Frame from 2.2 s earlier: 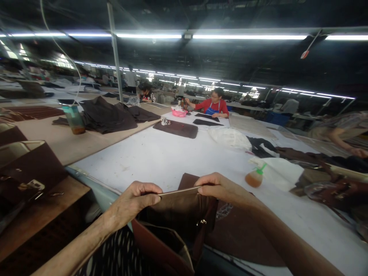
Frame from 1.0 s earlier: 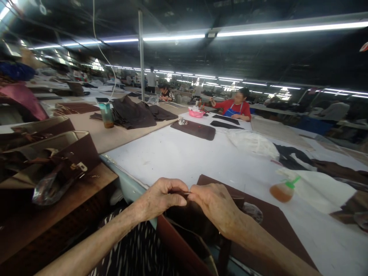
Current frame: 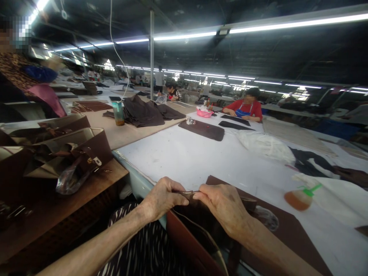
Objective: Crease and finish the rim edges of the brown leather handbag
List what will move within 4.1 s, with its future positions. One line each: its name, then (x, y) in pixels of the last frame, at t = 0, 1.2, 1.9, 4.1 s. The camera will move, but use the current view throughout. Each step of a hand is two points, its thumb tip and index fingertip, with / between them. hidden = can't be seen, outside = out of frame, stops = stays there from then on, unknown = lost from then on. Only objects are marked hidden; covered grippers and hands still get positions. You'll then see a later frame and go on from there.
brown leather handbag: (200, 236) (199, 242) (228, 229) (220, 213)
left hand: (188, 203)/(191, 204) (184, 189)/(181, 178) (196, 210)/(202, 185) (205, 178)/(208, 181)
right hand: (196, 193)/(206, 203) (197, 204)/(199, 210) (246, 198)/(247, 203) (239, 193)/(236, 196)

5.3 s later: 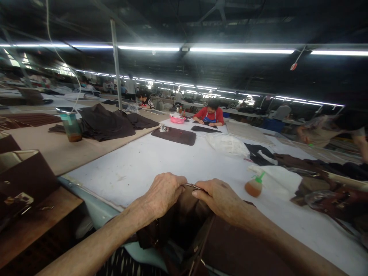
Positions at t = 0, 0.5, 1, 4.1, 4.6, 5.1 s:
brown leather handbag: (183, 226) (182, 227) (181, 228) (172, 230) (186, 229) (186, 230)
left hand: (179, 187)/(181, 194) (181, 190)/(185, 195) (182, 190)/(186, 194) (160, 193)/(164, 195) (167, 188)/(169, 193) (166, 187)/(168, 191)
right hand: (195, 192)/(202, 200) (193, 189)/(197, 193) (189, 187)/(193, 196) unknown

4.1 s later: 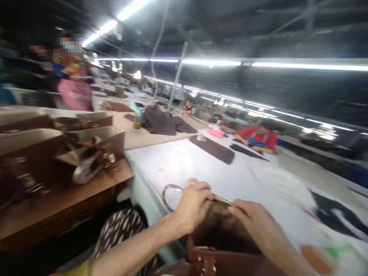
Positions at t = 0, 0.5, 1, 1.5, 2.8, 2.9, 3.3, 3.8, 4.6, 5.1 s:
brown leather handbag: (221, 244) (235, 253) (233, 253) (230, 252) (231, 254) stops
left hand: (211, 201)/(214, 204) (217, 199)/(219, 205) (214, 198)/(217, 202) (215, 198)/(217, 200) (208, 194)/(208, 193) (206, 194)/(209, 193) (208, 202)/(213, 206) (210, 200)/(213, 209) (210, 200)/(210, 208) (201, 202)/(203, 193)

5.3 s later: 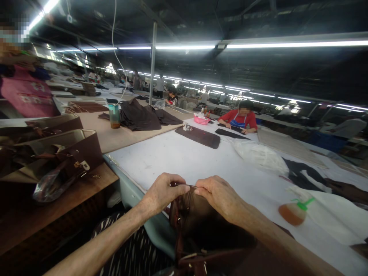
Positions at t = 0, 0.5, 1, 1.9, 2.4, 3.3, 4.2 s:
brown leather handbag: (210, 239) (210, 241) (210, 243) (210, 247) (210, 248) (212, 248) (224, 237)
left hand: (189, 188)/(188, 192) (190, 190)/(189, 191) (189, 190)/(190, 196) (178, 206)/(182, 199) (181, 200)/(185, 205) (196, 204)/(190, 207) (199, 197)/(194, 201)
right hand: (199, 190)/(204, 201) (200, 190)/(203, 202) (196, 190)/(203, 202) (193, 196)/(199, 209) (188, 197)/(197, 210) (203, 200)/(209, 209) (213, 177)/(212, 178)

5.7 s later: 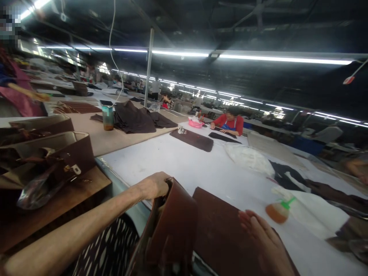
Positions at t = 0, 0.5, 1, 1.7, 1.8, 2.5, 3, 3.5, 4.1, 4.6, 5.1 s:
brown leather handbag: (170, 230) (186, 235) (193, 230) (189, 232) (189, 233) (162, 220) (161, 231) (158, 224) (160, 226) (165, 225) (165, 226)
left hand: (162, 194)/(172, 195) (183, 193)/(187, 200) (167, 196)/(181, 196) unknown
right hand: (249, 221)/(247, 214) (203, 260)/(202, 220) (237, 221)/(234, 217) (228, 220)/(225, 221) (228, 222)/(225, 222) (205, 221)/(206, 218) (198, 218)/(200, 216) (190, 213)/(193, 213) (189, 213)/(193, 216) (194, 210)/(196, 205) (193, 210)/(195, 205)

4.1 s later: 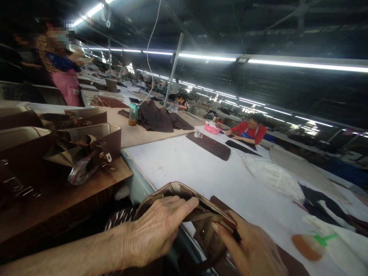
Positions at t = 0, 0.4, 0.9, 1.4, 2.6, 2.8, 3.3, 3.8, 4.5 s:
brown leather handbag: (190, 230) (192, 230) (194, 231) (203, 226) (234, 255) (232, 255) (236, 255) (240, 256) (240, 249)
left hand: (172, 225)/(198, 206) (179, 228)/(189, 231) (177, 220)/(206, 207) unknown
right hand: (219, 224)/(220, 227) (223, 222)/(223, 216) (223, 222)/(222, 216) (229, 214)/(227, 222) (266, 232)/(278, 262) (262, 233)/(272, 259) (268, 231)/(257, 231) (268, 229)/(274, 248) (266, 224)/(276, 245)

